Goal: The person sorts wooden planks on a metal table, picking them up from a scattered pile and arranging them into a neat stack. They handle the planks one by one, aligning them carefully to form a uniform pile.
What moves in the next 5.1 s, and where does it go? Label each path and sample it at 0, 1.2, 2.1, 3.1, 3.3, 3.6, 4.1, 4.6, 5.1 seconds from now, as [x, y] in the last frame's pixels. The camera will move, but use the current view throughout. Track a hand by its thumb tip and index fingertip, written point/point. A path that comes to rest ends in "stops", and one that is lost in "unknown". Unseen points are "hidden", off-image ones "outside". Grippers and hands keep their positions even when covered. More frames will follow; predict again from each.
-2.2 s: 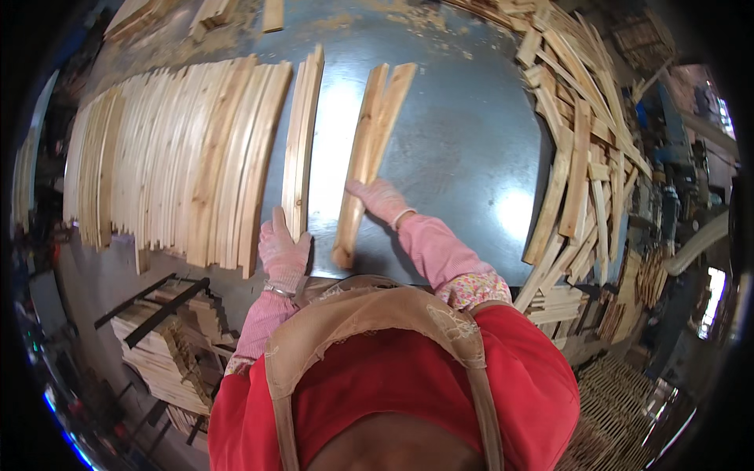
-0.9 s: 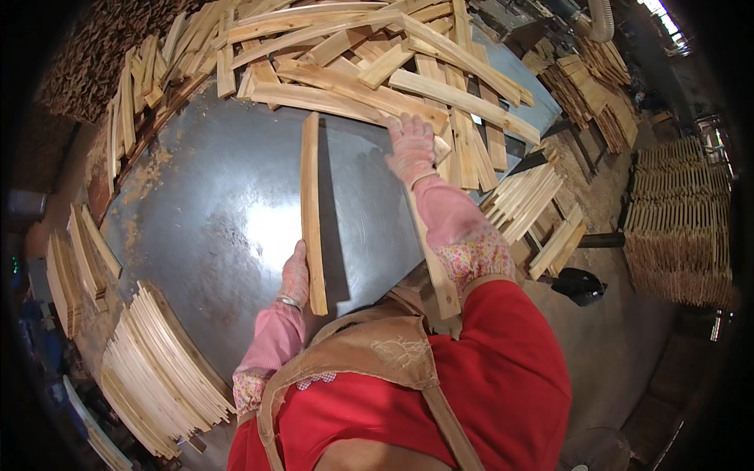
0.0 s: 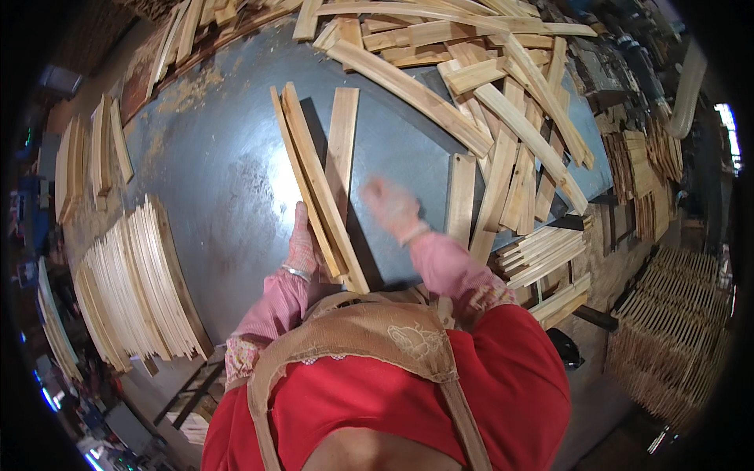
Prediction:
curved tan wooden plank: [302, 183] [287, 182] [183, 273] hidden hidden hidden hidden hidden hidden
curved reddish wooden plank: [410, 97] [313, 186] [187, 278] hidden hidden hidden hidden hidden hidden
pale wooden plank: [320, 188] [297, 187] [192, 268] hidden hidden hidden hidden hidden hidden
pale wooden plank: [461, 203] [461, 203] [222, 256] hidden hidden hidden hidden hidden hidden
long pale wooden plank: [496, 188] [496, 188] hidden [475, 181] [473, 184] [476, 177] [390, 122] [434, 87] [324, 181]
wide pale wooden plank: [530, 141] [530, 141] [530, 141] [530, 141] [530, 141] [523, 131] [540, 101] [478, 97] [364, 159]
left hand: [297, 201]/[328, 208] [275, 197]/[313, 195] [206, 313]/[190, 307] [424, 201]/[420, 214] [417, 199]/[413, 215] [389, 225]/[378, 227] [336, 235]/[337, 242] [406, 157]/[412, 154] [314, 197]/[343, 201]
right hand: [361, 191]/[371, 180] [357, 231]/[367, 211] [247, 306]/[254, 277] [421, 247]/[430, 234] [514, 183]/[528, 159] [522, 147]/[530, 117] [541, 118]/[551, 93] [488, 78]/[476, 71] [353, 102]/[351, 116]

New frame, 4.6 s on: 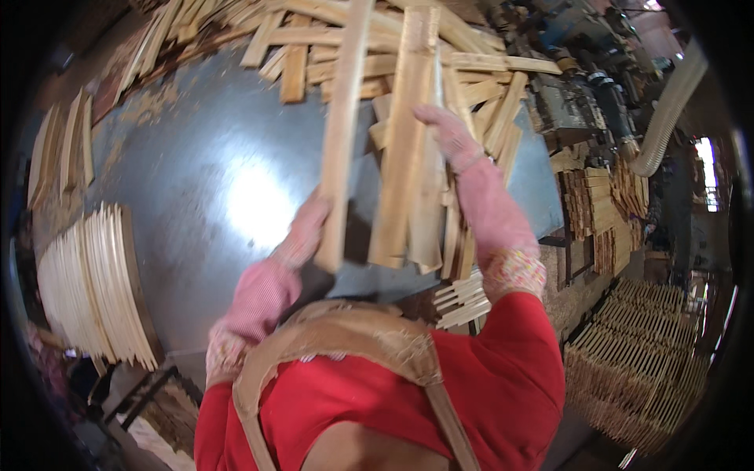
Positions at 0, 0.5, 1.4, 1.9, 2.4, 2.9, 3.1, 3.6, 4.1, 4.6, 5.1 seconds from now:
long pale wooden plank: [344, 130] [245, 213] [115, 287] hidden hidden hidden hidden hidden hidden hidden hidden
wide pale wooden plank: [406, 135] [292, 193] [186, 235] [98, 260] [91, 288] [91, 288] [91, 288] hidden hidden hidden hidden
golden plank with dark knots: hidden hidden hidden hidden hidden [138, 281] [120, 266] [306, 159] [515, 299] hidden hidden
light tan wooden plank: hidden hidden hidden hidden hidden hidden hidden [476, 156] [476, 156] [476, 156] [477, 138]
left hand: [321, 197]/[333, 192] [236, 229]/[265, 234] [156, 322]/[137, 310] [111, 306]/[93, 296] [148, 315]/[129, 305] [150, 323]/[133, 316] [137, 322]/[128, 317] [279, 219]/[277, 205] [434, 297]/[441, 281] [442, 239]/[445, 225] [417, 158]/[397, 125]
right hand: [417, 116]/[408, 108] [283, 136]/[284, 149] [172, 229]/[177, 234] [161, 222]/[167, 204] [172, 233]/[173, 217] [115, 222]/[125, 208] [110, 224]/[117, 203] [283, 199]/[301, 168] [505, 301]/[506, 308] [502, 303]/[496, 304] [458, 204]/[477, 181]

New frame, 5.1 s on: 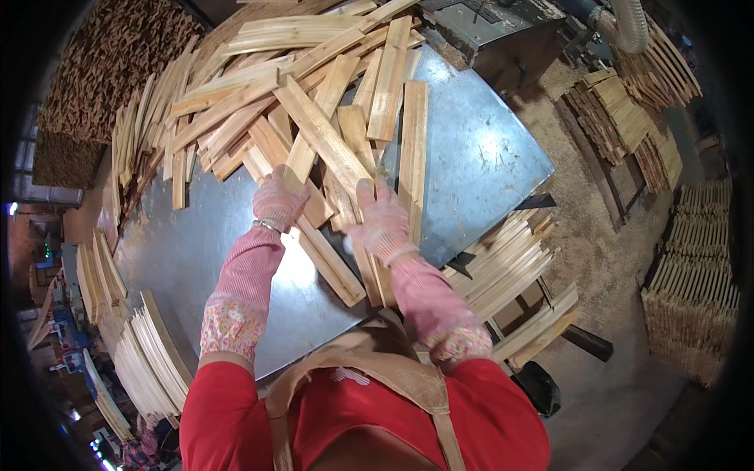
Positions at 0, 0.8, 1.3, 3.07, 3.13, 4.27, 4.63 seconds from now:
yellowish wooden plank: [316, 121] [293, 228] [292, 245] [206, 270] [192, 288] hidden hidden
light tan wooden plank: [328, 141] [325, 228] [308, 247] [219, 267] [204, 284] hidden hidden
tan wooden plank: [363, 194] [363, 194] [346, 223] [223, 265] [209, 282] hidden hidden
rough golden wooden plank: [412, 159] [412, 159] [412, 159] [364, 161] [353, 171] [184, 339] [196, 410]
left hand: [304, 189]/[276, 168] [294, 289]/[306, 264] [294, 282]/[316, 278] [250, 343]/[219, 327] [244, 350]/[211, 337] [182, 381]/[165, 379] [218, 427]/[221, 428]
right hand: [359, 219]/[375, 180] [334, 299]/[343, 265] [346, 259]/[352, 238] [360, 229]/[357, 216] [344, 246]/[341, 231] [205, 345]/[203, 335] [183, 335]/[173, 327]

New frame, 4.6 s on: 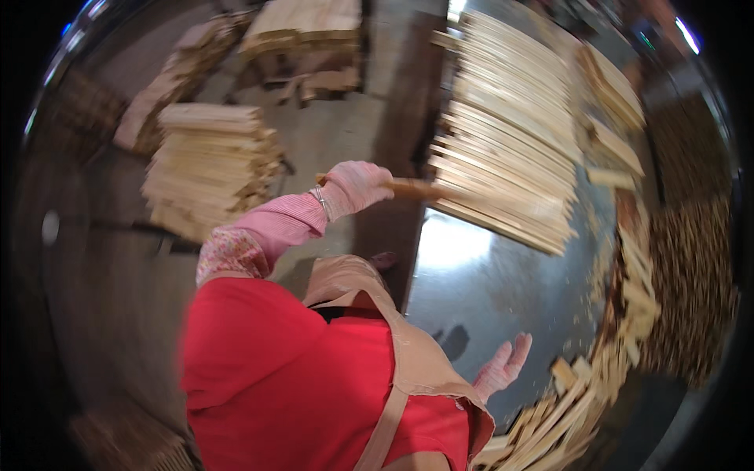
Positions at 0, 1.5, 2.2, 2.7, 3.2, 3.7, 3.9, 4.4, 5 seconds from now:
cream wooden plank: hidden [477, 451] [513, 447] [540, 412] [619, 388] [610, 392] [609, 387] [596, 412] [538, 440]
reddish wooden plank: [483, 464] [483, 464] [493, 449] [502, 383] [610, 359] [602, 365] [599, 361] [568, 371] [521, 391]
whitish wooden plank: hidden hidden [551, 434] [551, 434] [564, 420] [564, 422] [576, 418] [550, 415] [506, 395]
pinkish knotted wooden plank: hidden [545, 431] [545, 431] [544, 415] [459, 468] stops
left hand: [390, 195]/[383, 185] [448, 271]/[446, 265] [480, 389]/[456, 390] [466, 349]/[464, 334] [598, 323]/[607, 317] [594, 332]/[601, 328] [593, 328]/[600, 327] [542, 336]/[558, 329] [495, 357]/[481, 369]
right hand: [504, 345]/[520, 335] [427, 437]/[432, 455] [462, 428]/[468, 442] [516, 420]/[523, 420] [545, 430]/[550, 438] [548, 432]/[551, 435] [553, 431]/[551, 432] [520, 442]/[522, 438] [509, 393]/[502, 388]

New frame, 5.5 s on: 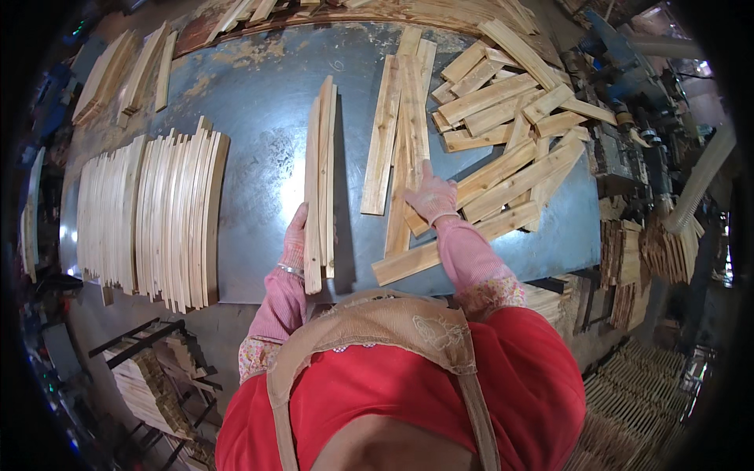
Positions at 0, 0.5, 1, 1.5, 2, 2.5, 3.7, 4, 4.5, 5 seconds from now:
cream wooden plank: [312, 194] [288, 199] [281, 186] [282, 171] [296, 167] [300, 169] [260, 200] [232, 226] [213, 199] hidden
reddish wooden plank: [324, 179] [296, 186] [292, 172] [293, 158] [307, 152] [314, 153] [270, 186] [239, 213] hidden hidden
whitish wooden plank: [331, 183] [302, 186] [297, 175] [299, 161] [313, 153] [320, 154] [276, 189] [245, 213] hidden hidden
light wooden plank: [413, 130] [313, 184] [308, 175] [309, 161] [323, 153] [330, 154] [285, 188] [253, 209] hidden hidden
light wooden plank: hidden [402, 144] [417, 147] [386, 136] [325, 133] [331, 142] [285, 187] [250, 207] hidden hidden
light wooden plank: [381, 135] [381, 135] [381, 135] [381, 135] [396, 82] [342, 128] [302, 188] [261, 206] hidden hidden
golden wooden plank: hidden hidden [392, 78] [392, 78] [392, 78] [392, 78] [331, 187] [252, 202] [252, 195] [142, 197]
left hand: [303, 203]/[328, 207] [278, 209]/[311, 210] [270, 192]/[307, 203] [275, 179]/[305, 187] [285, 176]/[325, 183] [286, 175]/[325, 179] [248, 205]/[283, 206] [226, 242]/[233, 236] [247, 262]/[229, 243] [146, 271]/[146, 264]
right hand: [406, 195]/[430, 162] [325, 207]/[351, 183] [406, 195]/[444, 176] [370, 184]/[399, 166] [376, 131]/[404, 118] [356, 176]/[371, 165] [340, 189]/[354, 180] [260, 188]/[288, 176] [255, 192]/[287, 172] [251, 208]/[271, 191]

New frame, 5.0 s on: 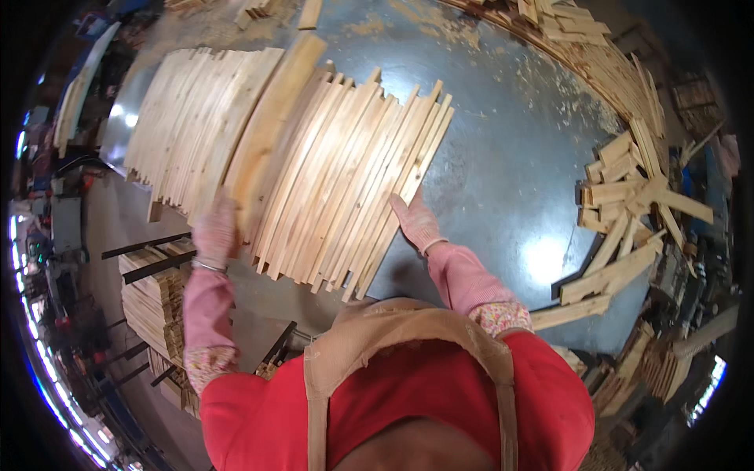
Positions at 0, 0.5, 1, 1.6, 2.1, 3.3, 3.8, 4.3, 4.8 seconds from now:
golden wooden plank: [269, 130] [245, 136] [245, 136] hidden hidden hidden hidden hidden hidden
wide cream wooden plank: hidden [381, 189] [374, 147] [262, 126] [249, 130] hidden hidden hidden hidden
pinkish wooden plank: hidden hidden hidden hidden [337, 175] [291, 166] [279, 191] stops
pair of pale knotted planks: hidden hidden hidden [400, 198] [400, 198] [400, 198] [429, 197] [431, 170] [395, 162]
left hand: [231, 212]/[233, 203] [297, 208]/[287, 190] [334, 227]/[322, 207] [249, 182]/[233, 165] [213, 166]/[201, 155] [277, 198]/[267, 192] [358, 244]/[348, 218] [414, 260]/[404, 215] [361, 237]/[362, 213]
right hand: [395, 195]/[415, 182] [420, 108]/[429, 93] [433, 154]/[440, 155] [394, 192]/[433, 177] [421, 138]/[436, 118] [418, 187]/[443, 177] [429, 190]/[435, 180] [437, 173]/[438, 157] [400, 199]/[415, 180]

